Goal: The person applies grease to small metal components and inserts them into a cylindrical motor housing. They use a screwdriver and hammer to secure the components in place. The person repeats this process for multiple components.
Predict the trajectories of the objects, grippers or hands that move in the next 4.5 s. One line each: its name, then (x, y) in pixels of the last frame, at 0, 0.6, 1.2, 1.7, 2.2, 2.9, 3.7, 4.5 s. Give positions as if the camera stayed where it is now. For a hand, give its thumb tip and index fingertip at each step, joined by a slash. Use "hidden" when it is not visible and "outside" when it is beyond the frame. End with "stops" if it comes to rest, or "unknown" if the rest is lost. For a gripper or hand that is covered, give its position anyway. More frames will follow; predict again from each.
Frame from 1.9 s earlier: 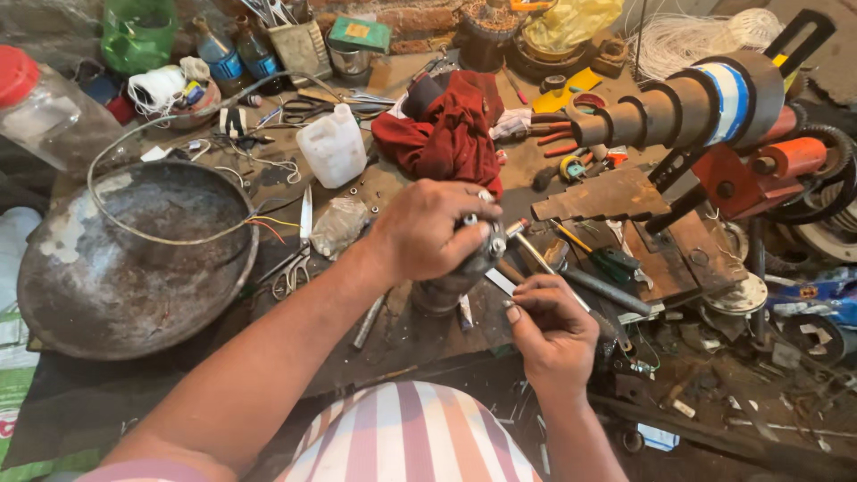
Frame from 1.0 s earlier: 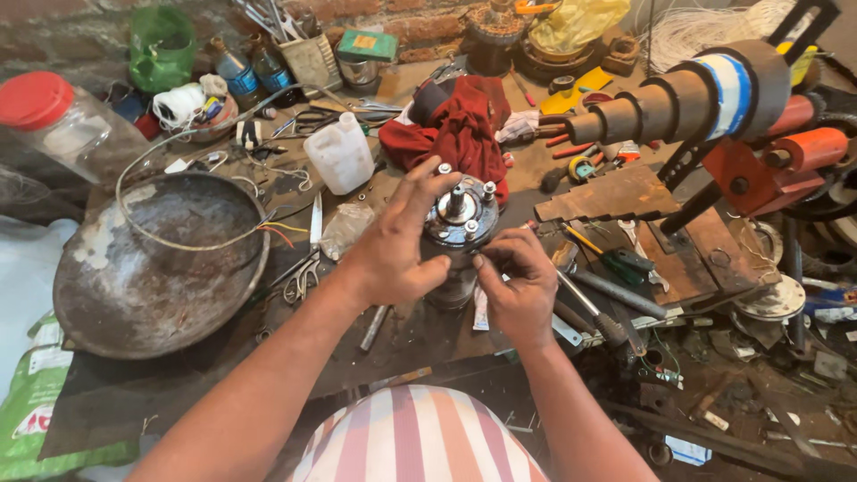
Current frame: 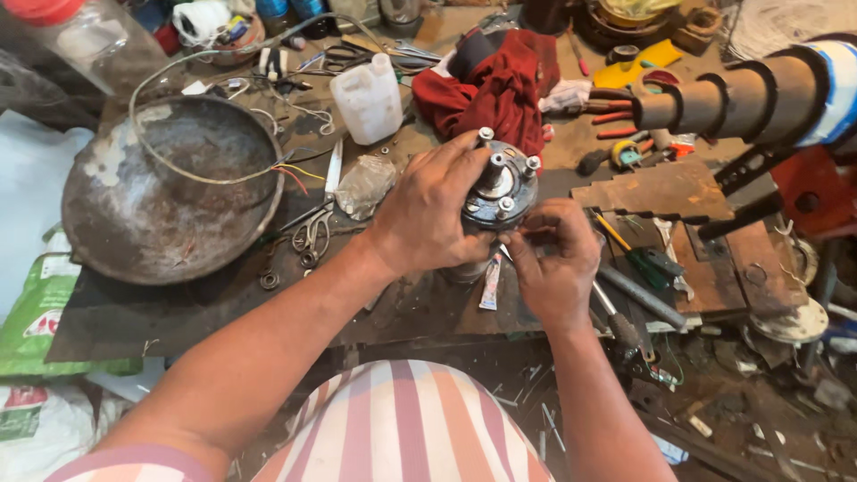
small red-tipped mallet: (601, 297) (601, 297) (554, 218) (541, 304) (516, 293) (520, 277) (620, 285) (585, 277)
left hand: (500, 243)/(487, 145) (501, 237)/(485, 145) (462, 240)/(483, 153) (448, 226)/(480, 149) (455, 221)/(480, 145) (460, 215)/(480, 144) (403, 221)/(391, 199) (433, 151)/(432, 152)
right hand: (504, 234)/(531, 219) (497, 253)/(523, 229) (545, 222)/(562, 210) (538, 298)/(542, 268) (525, 279)/(521, 250) (529, 271)/(525, 242) (569, 248)/(572, 234) (617, 407)/(637, 390)

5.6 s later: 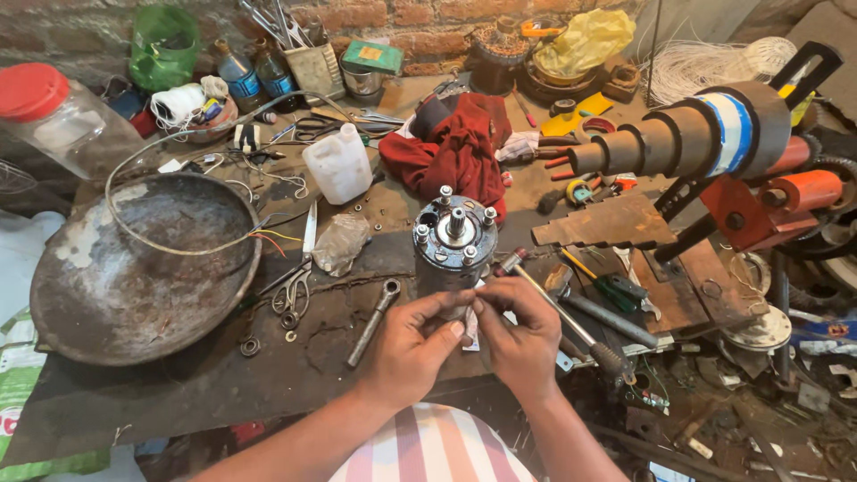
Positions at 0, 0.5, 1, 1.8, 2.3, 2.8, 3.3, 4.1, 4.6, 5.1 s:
cylindrical motor housing: (451, 252) (451, 252) (447, 275) (446, 271) (440, 264) (442, 262) (441, 254) stops
green and yellow screwdriver: (597, 280) (597, 280) (597, 280) (597, 280) (597, 280) (597, 280) (597, 280) (598, 280) (554, 354) (564, 347)
left hand: (458, 327)/(472, 302) (445, 315)/(441, 289) (485, 261)/(500, 209) (506, 193)/(481, 182) (498, 186)/(486, 197) (488, 187)/(482, 189) (431, 149)/(435, 144) (417, 320)/(415, 311) (518, 308)/(533, 322) (509, 286)/(527, 307)
right hand: (478, 302)/(479, 294) (473, 283)/(480, 279) (472, 279)/(471, 280) (481, 262)/(483, 263) (489, 252)/(480, 274) (481, 267)/(485, 264) (529, 280)/(533, 281) (588, 290)/(602, 273) (561, 379)/(571, 347) (592, 385)/(601, 359)

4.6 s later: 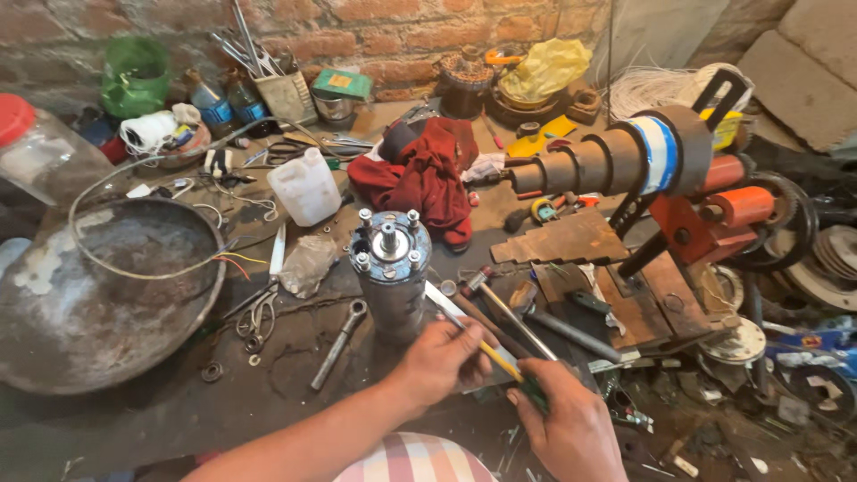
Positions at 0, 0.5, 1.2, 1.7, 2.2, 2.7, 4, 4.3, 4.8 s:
green and yellow screwdriver: (512, 371) (520, 364) (516, 364) (522, 368) (524, 364) stops
left hand: (476, 326)/(492, 340) (466, 304)/(485, 324) (476, 326)/(498, 322) (478, 324)/(497, 328) (479, 316)/(501, 323) (479, 320)/(500, 326) (485, 313)/(493, 326) (499, 316)/(502, 324) (493, 309)/(500, 323)
right hand: (518, 397)/(528, 364) (549, 402)/(558, 376) (565, 395)/(549, 390) (554, 403)/(555, 380) (552, 404)/(570, 380) (553, 407)/(570, 385) (583, 408)/(592, 397) (583, 424)/(604, 400) (577, 414)/(597, 402)

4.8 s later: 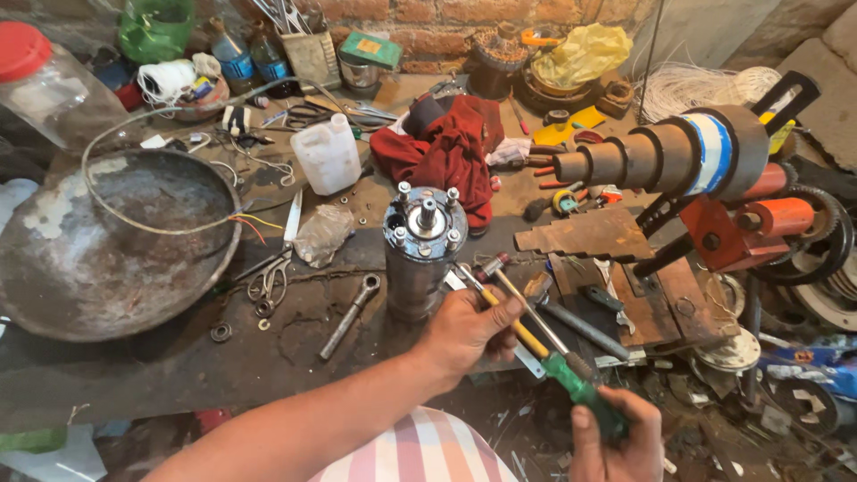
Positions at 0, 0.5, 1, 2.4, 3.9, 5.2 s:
cylindrical motor housing: (422, 250) (422, 250) (422, 250) (445, 247) (431, 246) (420, 252)
small red-tipped mallet: (529, 307) (529, 307) (529, 307) (529, 307) (529, 307) (432, 338)
green and yellow screwdriver: (548, 356) (547, 351) (542, 356) (560, 390) (573, 295) (565, 270)
left hand: (517, 296)/(522, 311) (504, 309)/(512, 314) (484, 295)/(459, 303) (451, 222)/(469, 216) (445, 208)/(470, 177) (431, 205)/(452, 201)
right hand: (589, 407)/(609, 397) (597, 395)/(596, 388) (560, 392)/(582, 369) (580, 397)/(589, 410) (560, 288)/(577, 294) (431, 366)/(418, 346)

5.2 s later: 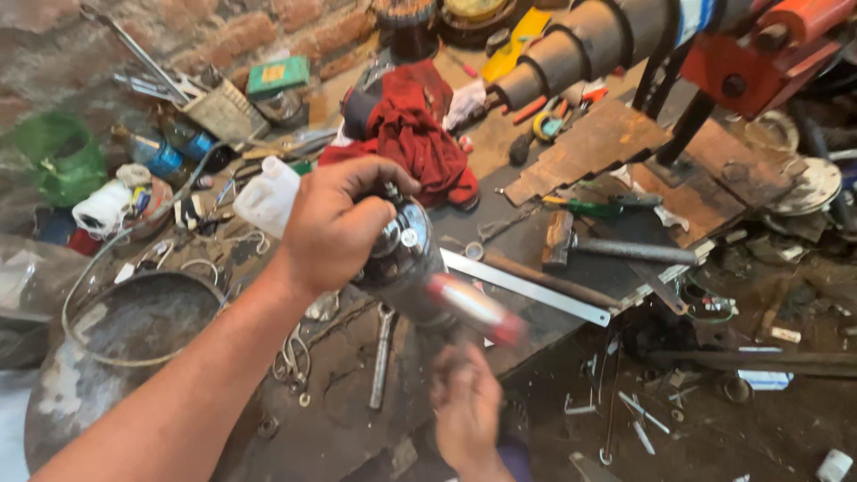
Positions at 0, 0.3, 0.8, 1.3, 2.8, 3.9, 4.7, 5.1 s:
small red-tipped mallet: (466, 345) (478, 338) (474, 305) (462, 328) (558, 253) stops
green and yellow screwdriver: (573, 205) (573, 205) (573, 205) (573, 205) (571, 340) (564, 307) (618, 243) (548, 257)
left hand: (386, 211)/(409, 194) (389, 201)/(411, 187) (387, 201)/(412, 188) (385, 201)/(410, 186) (388, 215)/(409, 192) (399, 212)/(417, 190) (384, 201)/(382, 164) (348, 299)/(333, 289)
right hand: (481, 372)/(460, 355) (487, 351)/(458, 351) (488, 334)/(466, 342) (469, 349)/(451, 356) (597, 366)/(582, 324) (614, 344)/(653, 347) (639, 254)/(667, 255) (621, 243)/(640, 215)

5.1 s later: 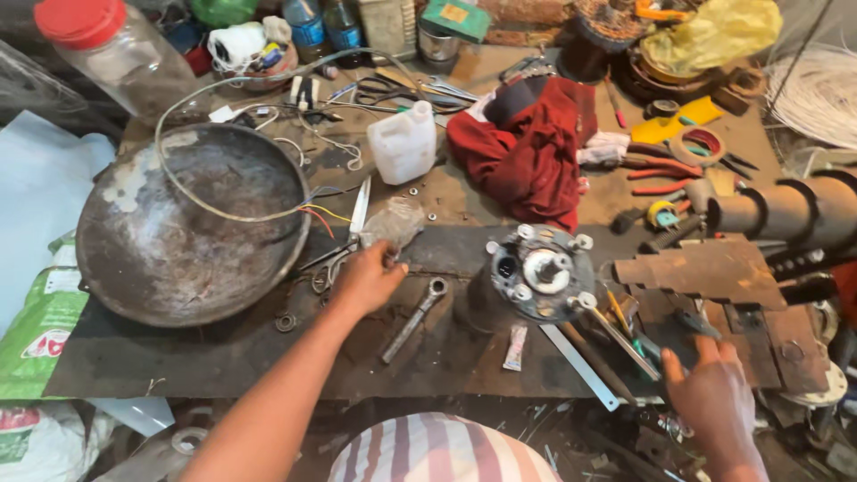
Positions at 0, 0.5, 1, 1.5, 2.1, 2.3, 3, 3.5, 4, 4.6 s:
cylindrical motor housing: (525, 281) (525, 281) (529, 296) (527, 303) (521, 319) (519, 325) (524, 316) stops
small crumpled clear plastic bag: (395, 222) (395, 222) (395, 222) (395, 222) (395, 222) (395, 222) (395, 222) (395, 222) (361, 203) (371, 207)
left hand: (413, 260)/(401, 243) (527, 177)/(544, 204) (522, 216)/(556, 250) (480, 242)/(509, 239) (454, 277)/(472, 283) (436, 294)/(447, 298) (426, 341)/(423, 328) (450, 277)/(438, 260) (417, 233)/(388, 189) (463, 216)/(461, 206)
right hand: (663, 352)/(692, 338) (515, 364)/(562, 321) (497, 353)/(525, 291) (514, 371)/(525, 301) (536, 418)/(550, 388) (533, 415)/(548, 392) (519, 430)/(539, 417) (533, 455)/(555, 428) (529, 469)/(555, 443) outside/(571, 472)

